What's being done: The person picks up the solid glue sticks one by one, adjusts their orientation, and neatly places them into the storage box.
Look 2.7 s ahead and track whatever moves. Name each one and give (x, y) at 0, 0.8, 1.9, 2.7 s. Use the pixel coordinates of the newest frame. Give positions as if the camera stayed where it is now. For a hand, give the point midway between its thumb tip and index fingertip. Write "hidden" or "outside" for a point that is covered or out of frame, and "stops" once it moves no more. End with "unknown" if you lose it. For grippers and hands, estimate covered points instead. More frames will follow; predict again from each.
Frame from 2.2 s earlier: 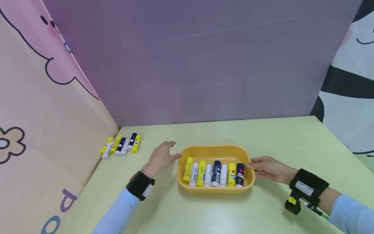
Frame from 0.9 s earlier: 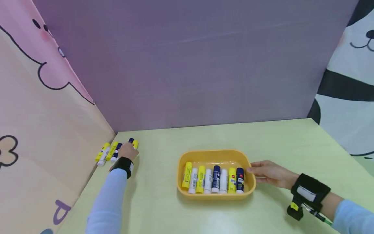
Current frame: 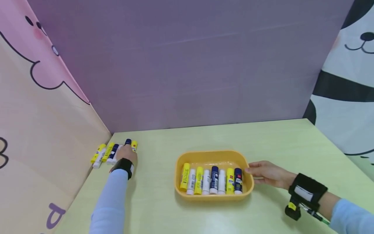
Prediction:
yellow glue stick: (133, 148) (136, 147) (142, 150) hidden
left hand: (133, 151) (135, 149) (143, 149) unknown

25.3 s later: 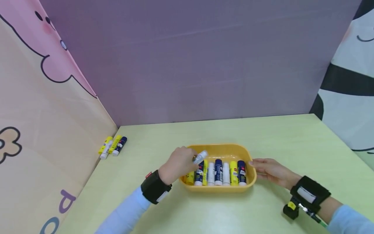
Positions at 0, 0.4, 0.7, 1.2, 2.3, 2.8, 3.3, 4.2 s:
white glue stick: (198, 160) (202, 166) (207, 166) (213, 171) (214, 171) (214, 172) (214, 172) (208, 173)
left hand: (200, 164) (204, 168) (207, 171) (212, 170) stops

